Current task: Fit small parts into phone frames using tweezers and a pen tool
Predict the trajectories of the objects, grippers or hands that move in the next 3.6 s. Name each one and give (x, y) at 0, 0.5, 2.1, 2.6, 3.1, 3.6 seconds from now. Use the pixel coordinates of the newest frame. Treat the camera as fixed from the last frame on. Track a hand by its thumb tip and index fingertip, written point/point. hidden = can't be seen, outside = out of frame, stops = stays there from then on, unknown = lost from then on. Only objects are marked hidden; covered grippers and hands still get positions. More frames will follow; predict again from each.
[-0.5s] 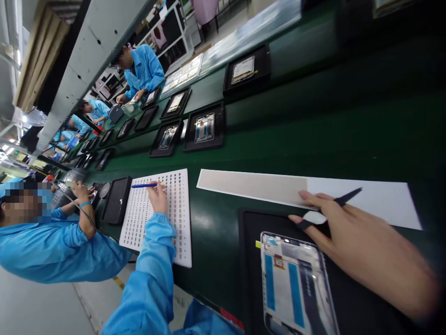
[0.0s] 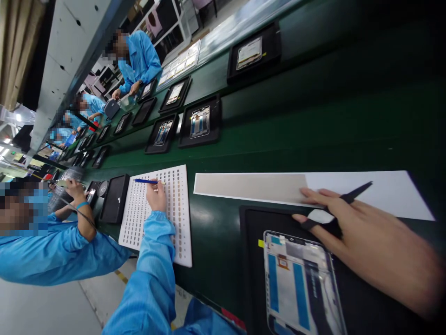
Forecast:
blue pen tool: (149, 181) (175, 195) (246, 215) (270, 216) (278, 222) (309, 251)
black tweezers: (339, 203) (367, 217) hidden (398, 237) (385, 236) (381, 234)
left hand: (158, 182)/(157, 181) (196, 193)/(189, 192) (288, 228)/(264, 215) (307, 230)/(296, 226) (308, 235)/(304, 232) (320, 246)/(321, 244)
right hand: (299, 214)/(300, 192) (312, 218)/(305, 205) unknown

